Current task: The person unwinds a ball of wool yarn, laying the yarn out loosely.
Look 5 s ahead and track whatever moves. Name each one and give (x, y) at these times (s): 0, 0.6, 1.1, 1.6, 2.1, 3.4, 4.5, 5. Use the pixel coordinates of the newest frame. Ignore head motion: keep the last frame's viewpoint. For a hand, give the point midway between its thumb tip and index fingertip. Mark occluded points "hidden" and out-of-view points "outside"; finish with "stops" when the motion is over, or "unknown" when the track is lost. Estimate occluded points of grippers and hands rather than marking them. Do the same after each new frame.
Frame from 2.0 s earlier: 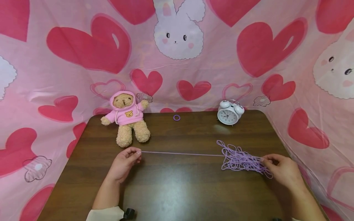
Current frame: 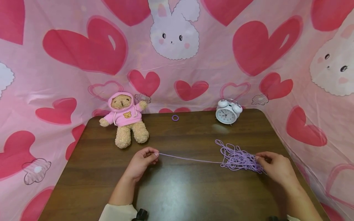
purple wool yarn: (239, 159) (232, 159) (243, 160) (242, 160) (243, 160) (233, 157) (242, 159) (242, 159)
left hand: (158, 156) (159, 153) (158, 152) (157, 152) (160, 154) (198, 156) (225, 162) (228, 161)
right hand: (258, 158) (226, 155) (200, 159) (191, 161) (199, 158) (241, 158) (267, 164) (267, 166)

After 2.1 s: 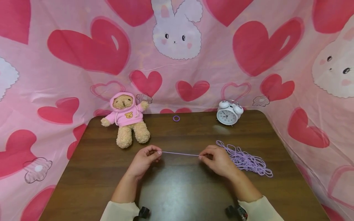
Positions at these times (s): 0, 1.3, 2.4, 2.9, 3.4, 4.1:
purple wool yarn: (244, 160) (234, 158) (243, 160) stops
left hand: (161, 154) (199, 157) (226, 162) (229, 162) (228, 162) (217, 162)
right hand: (200, 158) (242, 159) (268, 165) (268, 167) (267, 167) (276, 162)

